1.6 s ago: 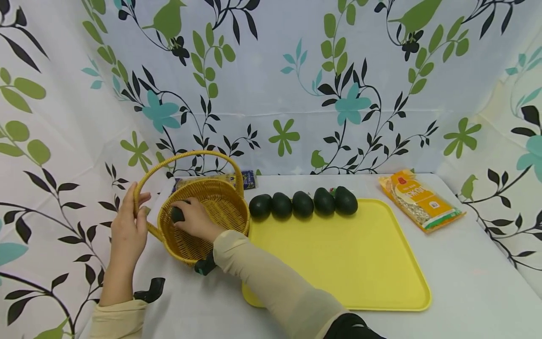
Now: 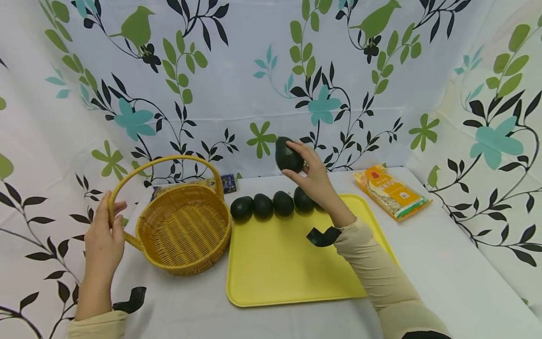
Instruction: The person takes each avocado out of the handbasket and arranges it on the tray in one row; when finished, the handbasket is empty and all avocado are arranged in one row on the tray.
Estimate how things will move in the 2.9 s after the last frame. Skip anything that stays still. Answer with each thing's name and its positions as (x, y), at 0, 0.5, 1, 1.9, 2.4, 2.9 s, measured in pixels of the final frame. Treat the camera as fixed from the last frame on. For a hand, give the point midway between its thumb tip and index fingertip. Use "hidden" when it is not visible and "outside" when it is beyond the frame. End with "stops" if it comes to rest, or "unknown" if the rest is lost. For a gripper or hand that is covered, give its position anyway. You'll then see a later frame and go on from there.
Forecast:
dark green avocado: (289, 155) (349, 154) (357, 173) (351, 191) (345, 194) hidden
right hand: (280, 158) (339, 153) (347, 171) (341, 189) (338, 191) unknown

